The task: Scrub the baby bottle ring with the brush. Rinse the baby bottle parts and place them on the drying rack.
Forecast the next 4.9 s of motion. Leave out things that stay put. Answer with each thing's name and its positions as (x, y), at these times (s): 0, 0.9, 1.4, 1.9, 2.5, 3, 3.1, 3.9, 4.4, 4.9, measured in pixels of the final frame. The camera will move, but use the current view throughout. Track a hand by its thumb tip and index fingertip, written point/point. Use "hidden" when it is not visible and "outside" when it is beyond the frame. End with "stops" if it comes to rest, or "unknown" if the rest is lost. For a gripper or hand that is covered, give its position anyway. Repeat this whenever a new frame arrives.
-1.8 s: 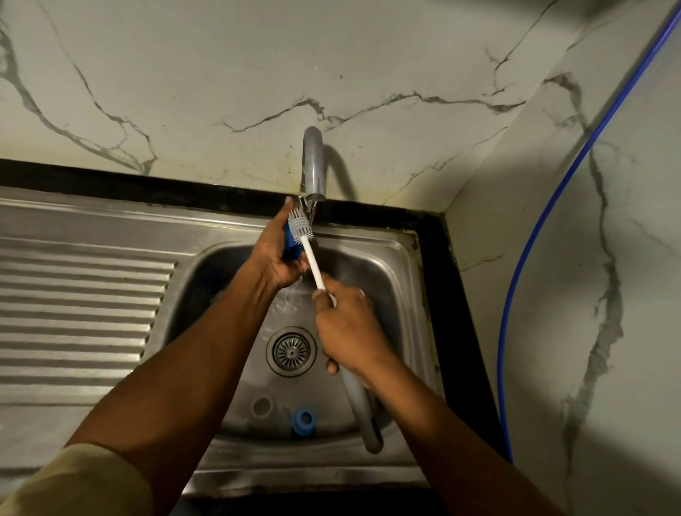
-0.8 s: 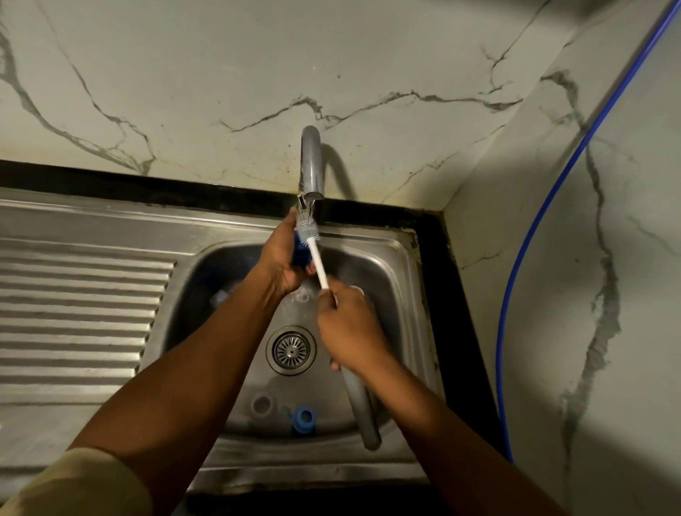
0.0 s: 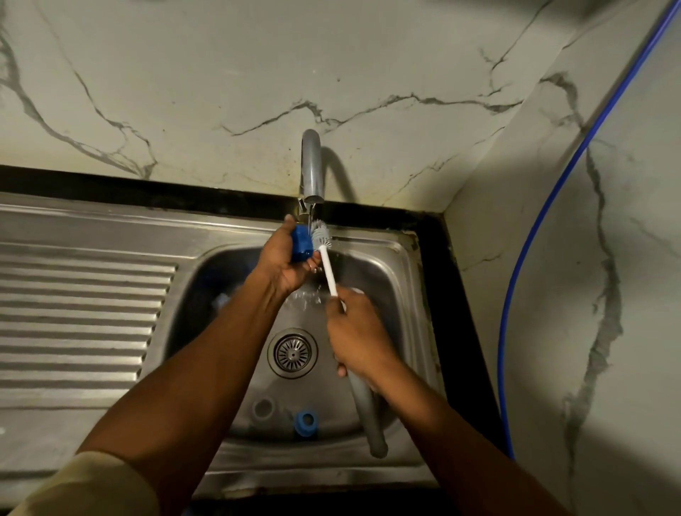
grey and white bottle brush: (348, 338) (351, 329) (343, 350) (364, 324) (446, 342) (465, 366) (466, 365) (465, 341) stops
deep blue bottle cap: (301, 241) (313, 248) (298, 254) (302, 247) (305, 251) (315, 260) (313, 266) hidden hidden hidden
clear baby bottle: hidden hidden (353, 302) (353, 302) (353, 302) (353, 302) (353, 302) (353, 302) (353, 302) (337, 291)
left hand: (297, 220)/(310, 232) (315, 231)/(317, 231) (297, 230)/(313, 235) (312, 227)/(311, 226) (313, 229)/(308, 228) (317, 244)/(314, 246) (313, 250)/(311, 253) (243, 397)/(235, 394) (247, 401)/(236, 390) (288, 334)/(281, 325)
right hand: (334, 296)/(323, 290) (338, 288)/(329, 279) (327, 307)/(317, 296) (349, 291)/(340, 290) (437, 320)/(432, 317) (457, 346)/(472, 329) (452, 342)/(473, 326) (384, 322)/(391, 298) (367, 317)/(371, 301) (332, 296)/(341, 279)

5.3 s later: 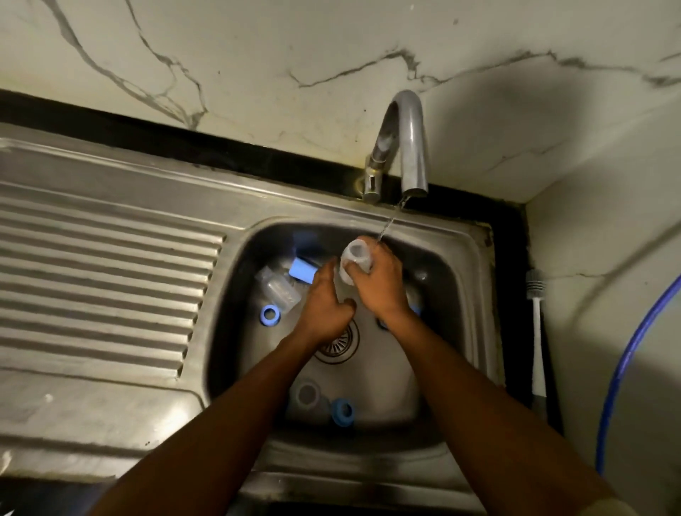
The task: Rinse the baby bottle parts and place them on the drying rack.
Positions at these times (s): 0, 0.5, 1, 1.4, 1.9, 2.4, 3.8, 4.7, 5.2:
clear baby bottle: (355, 263) (360, 273) (357, 264) (360, 282) (373, 250) (357, 266) (358, 270) (348, 305) (366, 293)
left hand: (348, 303)/(343, 262) (337, 302)/(329, 259) (334, 309)/(328, 264) (373, 303)/(353, 259) (368, 226)/(376, 240) (350, 250)/(361, 262) (333, 264)/(348, 272) (326, 266)/(343, 278) (350, 277)/(362, 278)
right hand: (347, 262)/(357, 241) (352, 270)/(369, 242) (348, 267)/(361, 234) (370, 257)/(366, 256) (364, 228)/(350, 236) (347, 274)/(367, 236) (344, 284)/(359, 253) (335, 302)/(350, 284) (358, 277)/(349, 295)

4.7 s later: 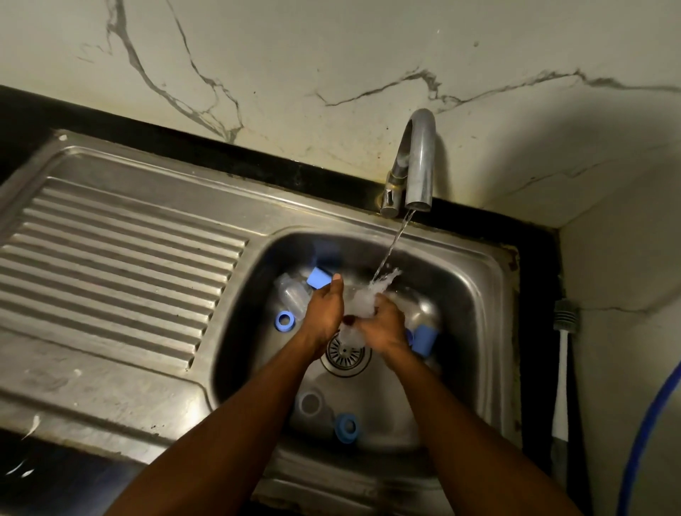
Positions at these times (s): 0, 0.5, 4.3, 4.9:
clear baby bottle: (360, 317) (378, 307) (339, 407) (70, 186)
left hand: (338, 275)/(354, 288) (360, 288)/(374, 291) (341, 368)/(332, 375) (23, 221)/(32, 199)
right hand: (347, 313)/(364, 297) (370, 289)/(361, 307) (319, 381)/(338, 357) (15, 205)/(54, 167)

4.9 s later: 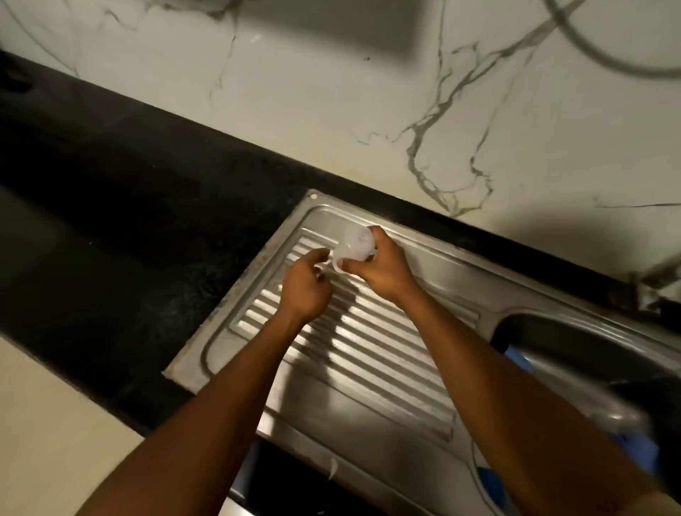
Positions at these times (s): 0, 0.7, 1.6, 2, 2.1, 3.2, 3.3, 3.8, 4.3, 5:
clear baby bottle: (354, 247) (335, 245) (336, 252) stops
clear silicone bottle nipple: hidden hidden hidden hidden (621, 427) (606, 380) (610, 384) (623, 379) (639, 377) (622, 368)
left hand: (330, 275)/(331, 256) (325, 274)/(324, 262) (591, 447)/(584, 410) (610, 491)/(600, 466) (605, 484)/(594, 461) (609, 392)/(608, 376) (616, 389)/(621, 381) (631, 385)/(643, 373) (617, 365)/(621, 364) (614, 369)/(630, 371)
right hand: (335, 263)/(356, 232) (324, 268)/(346, 235) (588, 430)/(585, 395) (621, 459)/(622, 444) (622, 438)/(627, 426) (605, 398)/(608, 369) (605, 398)/(599, 374) (626, 373)/(610, 370) (642, 385)/(664, 362) (618, 376)/(610, 373)

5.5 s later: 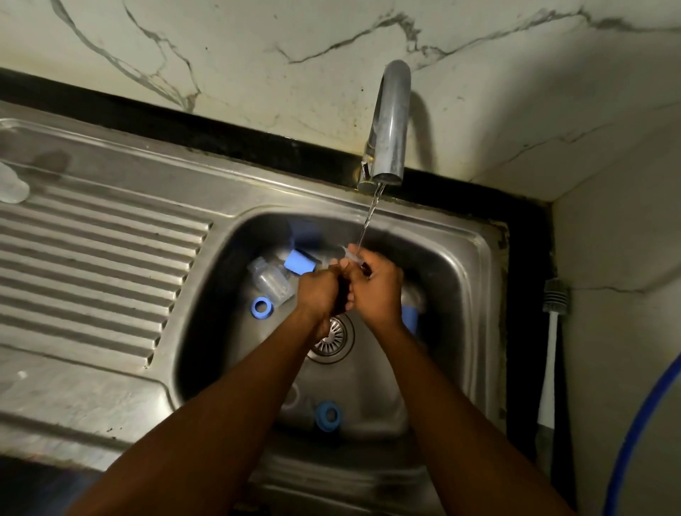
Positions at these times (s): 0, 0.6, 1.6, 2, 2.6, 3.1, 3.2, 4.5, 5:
clear silicone bottle nipple: (352, 257) (342, 261) (352, 255) (359, 246) (348, 283) hidden hidden (85, 270) outside
left hand: (339, 265)/(348, 274) (338, 261)/(351, 259) (346, 250)/(341, 236) (336, 250)/(337, 237) (344, 292)/(346, 280) (348, 368)/(341, 375) (349, 340)/(348, 352) (76, 277)/(93, 287) outside
right hand: (346, 264)/(348, 245) (348, 250)/(341, 263) (345, 262)/(348, 242) (353, 251)/(354, 232) (344, 284)/(342, 285) (345, 368)/(341, 370) (351, 344)/(341, 354) (84, 277)/(85, 265) outside

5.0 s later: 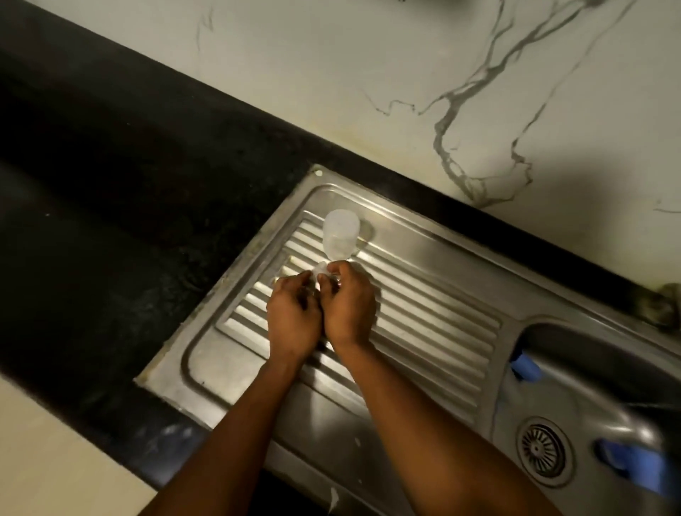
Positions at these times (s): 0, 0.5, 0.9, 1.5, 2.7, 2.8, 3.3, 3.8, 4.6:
light blue bottle ring: (617, 455) (617, 455) (617, 455) (611, 452) (664, 407) (650, 403) (657, 396) (667, 389) (665, 395)
left hand: (311, 289)/(315, 274) (327, 297)/(326, 279) (527, 402)/(521, 389) (618, 489)/(613, 478) (655, 415)/(644, 391) (665, 423)/(648, 387) (649, 407)/(679, 379) (674, 410)/outside outside
right hand: (324, 276)/(327, 269) (339, 288)/(340, 279) (533, 388)/(521, 380) (617, 458)/(620, 438) (674, 406)/(650, 396) (663, 400)/(626, 388) (657, 396)/(661, 386) (675, 388)/(665, 392) outside/(654, 391)

